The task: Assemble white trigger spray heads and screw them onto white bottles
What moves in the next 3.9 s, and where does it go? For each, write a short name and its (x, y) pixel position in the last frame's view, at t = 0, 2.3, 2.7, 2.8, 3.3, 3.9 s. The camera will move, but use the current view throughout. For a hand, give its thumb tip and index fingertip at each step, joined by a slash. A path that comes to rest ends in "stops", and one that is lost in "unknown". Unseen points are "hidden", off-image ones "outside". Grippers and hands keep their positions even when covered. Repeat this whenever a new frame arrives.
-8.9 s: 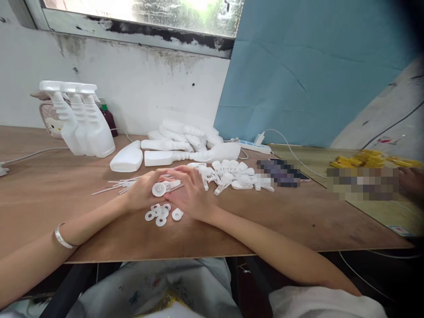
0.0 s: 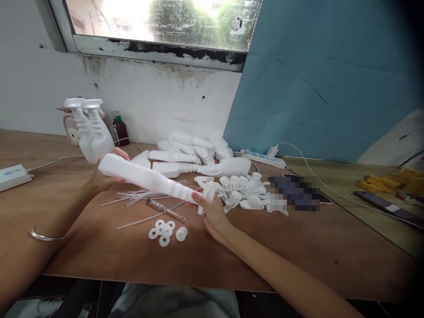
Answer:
white plastic bottle: (140, 176) hidden (150, 145) (134, 152) stops
white trigger spray head: (207, 193) (182, 275) (185, 275) (187, 268) (203, 201) (196, 202)
thin white dip tube: hidden (128, 228) (130, 220) (132, 214) (136, 195) hidden
right hand: (193, 193)/(197, 191) (174, 271)/(174, 269) (177, 264)/(175, 263) (179, 254)/(177, 252) (186, 207)/(192, 199) (182, 211)/(187, 201)

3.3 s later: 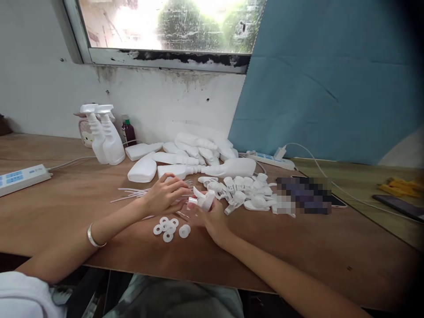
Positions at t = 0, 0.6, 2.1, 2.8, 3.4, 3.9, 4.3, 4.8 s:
white trigger spray head: (205, 200) (198, 200) (198, 203) (199, 199) (198, 204) (194, 219) (199, 202) (199, 211)
left hand: (185, 201)/(191, 196) (186, 207)/(187, 203) (177, 199)/(185, 201) (180, 198)/(178, 199) (179, 193)/(179, 196) (180, 197)/(178, 197) (178, 195)/(175, 195) (181, 202)/(183, 201)
right hand: (188, 204)/(195, 197) (184, 208)/(190, 199) (191, 197)/(188, 203) (185, 206)/(191, 198) (186, 209)/(189, 201) (190, 214)/(184, 216) (203, 201)/(194, 183) (192, 201)/(190, 199)

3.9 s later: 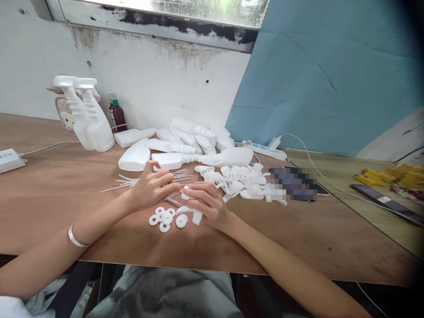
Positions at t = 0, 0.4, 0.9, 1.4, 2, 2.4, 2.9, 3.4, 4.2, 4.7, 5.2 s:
white trigger spray head: (193, 209) (199, 192) (199, 202) (196, 208) (196, 209) (197, 208) stops
thin white dip tube: (135, 181) (135, 179) (136, 177) (137, 179) (138, 180) (136, 182) (137, 185) (139, 183) (145, 184) (144, 196) (143, 207)
left hand: (178, 187)/(176, 187) (176, 185)/(173, 185) (179, 192)/(181, 191) (185, 201)/(187, 192) (186, 201)/(187, 192) (184, 201)/(188, 193) (185, 199)/(184, 195) (184, 200)/(186, 200) (183, 203)/(185, 206) (173, 188)/(180, 182) (169, 179)/(172, 170)
right hand: (189, 205)/(183, 207) (203, 192)/(193, 172) (191, 192)/(188, 189) (188, 192)/(186, 197) (185, 200)/(183, 197) (183, 201)/(183, 198) (185, 200)/(184, 196) (185, 201)/(184, 198) (185, 207)/(186, 201) (188, 200)/(183, 193) (186, 197)/(183, 194)

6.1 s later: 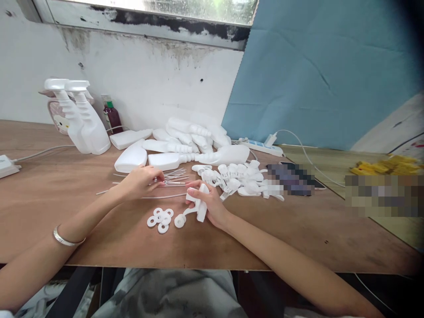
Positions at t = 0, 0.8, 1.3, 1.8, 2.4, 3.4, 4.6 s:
small clear-handled screwdriver: (176, 184) (184, 201) stops
bunch of thin white tubes: (153, 180) (155, 181) (154, 185) (149, 187) (150, 186) (148, 189) (147, 191)
left hand: (164, 183)/(161, 183) (164, 193)/(158, 174) (155, 191)/(157, 182) (147, 192)/(146, 192) (160, 186)/(156, 180) (152, 193)/(149, 187) (145, 196)/(143, 197)
right hand: (188, 191)/(188, 187) (195, 183)/(192, 181) stops

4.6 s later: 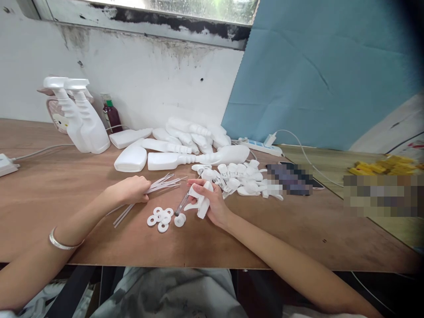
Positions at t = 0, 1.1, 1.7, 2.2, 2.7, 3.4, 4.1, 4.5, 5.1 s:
bunch of thin white tubes: (147, 190) (134, 160) (97, 129) (117, 144) (131, 155) (131, 159) (123, 155) (131, 159) (128, 157)
left hand: (145, 196)/(143, 196) (150, 164)/(138, 170) (138, 142)/(120, 152) unknown

